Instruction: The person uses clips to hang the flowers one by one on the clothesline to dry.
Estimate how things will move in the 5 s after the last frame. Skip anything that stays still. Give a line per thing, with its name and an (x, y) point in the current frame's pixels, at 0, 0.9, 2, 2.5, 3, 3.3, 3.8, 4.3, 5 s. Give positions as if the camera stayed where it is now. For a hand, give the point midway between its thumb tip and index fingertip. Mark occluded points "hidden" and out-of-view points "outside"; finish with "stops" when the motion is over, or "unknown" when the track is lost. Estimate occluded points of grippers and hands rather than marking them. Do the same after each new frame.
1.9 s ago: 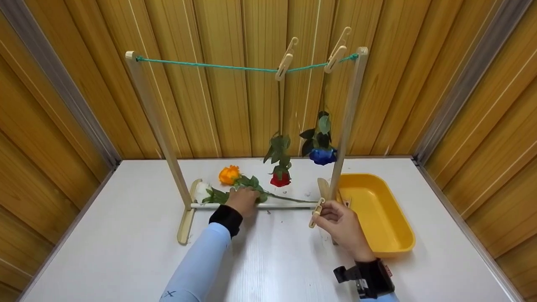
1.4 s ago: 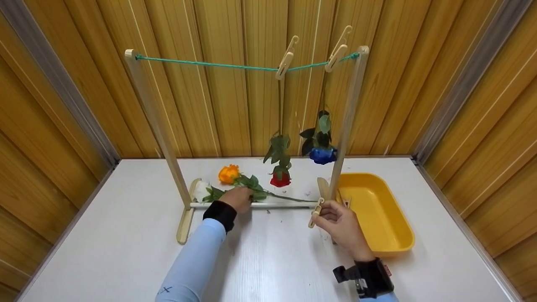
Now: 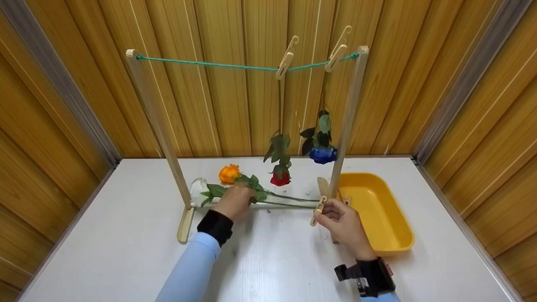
white rose: (235, 196) (238, 224) (239, 228) (237, 228) (236, 222) (237, 211) (244, 195) (242, 182) (252, 185)
left hand: (254, 203) (263, 233) (262, 240) (259, 234) (255, 230) (255, 228) (248, 214) (242, 200) (243, 201)

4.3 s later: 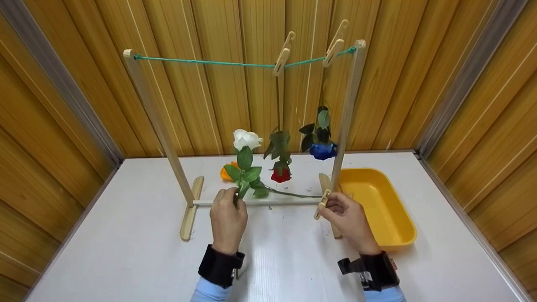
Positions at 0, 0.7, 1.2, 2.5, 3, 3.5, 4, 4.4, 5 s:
white rose: (243, 180) (252, 182) (258, 193) (282, 226) (275, 228) (273, 227) (272, 227) (273, 225) (268, 217)
left hand: (242, 197) (243, 198) (251, 203) (275, 227) (262, 226) (245, 232) (245, 233) (244, 230) (240, 213)

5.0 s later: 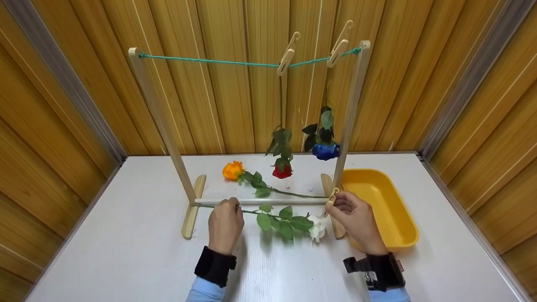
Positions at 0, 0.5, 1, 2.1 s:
white rose: (270, 216) (260, 210) (255, 206) (239, 179)
beige hooked clip: (331, 201) (330, 202) (329, 202) (321, 187)
left hand: (242, 212) (240, 197) (228, 192) (243, 153)
right hand: (332, 206) (332, 206) (330, 206) (324, 190)

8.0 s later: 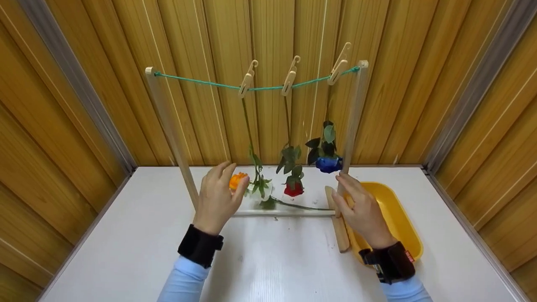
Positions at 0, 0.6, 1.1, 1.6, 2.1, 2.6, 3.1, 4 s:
left hand: (246, 174) (257, 201) (266, 211) (274, 215) (284, 218) (312, 218) (329, 215) (346, 227)
right hand: (339, 188) (341, 205) (344, 212) (346, 212) (354, 208) (365, 201) (363, 196) (357, 213)

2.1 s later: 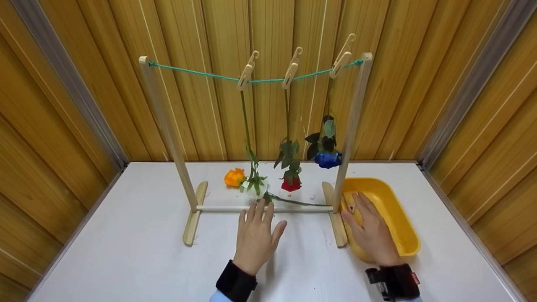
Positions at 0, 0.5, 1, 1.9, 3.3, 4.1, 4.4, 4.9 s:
pinkish hooked clip: (349, 206) (349, 206) (349, 206) (349, 201) (336, 200) (310, 214) (307, 217) (306, 217)
left hand: (283, 214) (311, 214) (328, 211) (345, 222) (326, 215) (314, 222) (312, 226) (308, 229)
right hand: (353, 204) (364, 196) (361, 191) (355, 208) (336, 202) (315, 217) (312, 217) (309, 219)

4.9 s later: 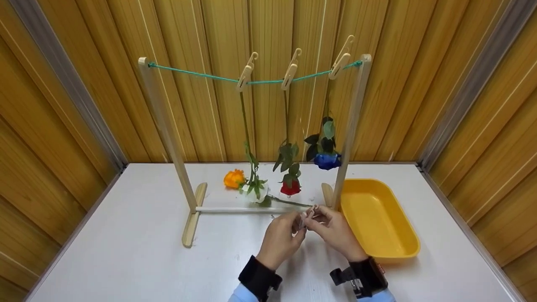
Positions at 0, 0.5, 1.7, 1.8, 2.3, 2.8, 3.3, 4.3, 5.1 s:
orange rose: (263, 195) (263, 195) (263, 195) (263, 195) (263, 195) (263, 200) (263, 204) (264, 219) (259, 233)
pinkish hooked clip: (305, 218) (306, 220) (313, 217) (313, 217) (313, 217) (313, 218) (313, 218) (314, 217) (317, 214)
left hand: (308, 231) (305, 234) (292, 216) (292, 215) (289, 213) (288, 216) (289, 217) (292, 229) (288, 242)
right hand: (309, 220) (309, 223) (317, 220) (317, 220) (317, 220) (316, 221) (316, 221) (316, 219) (320, 217)

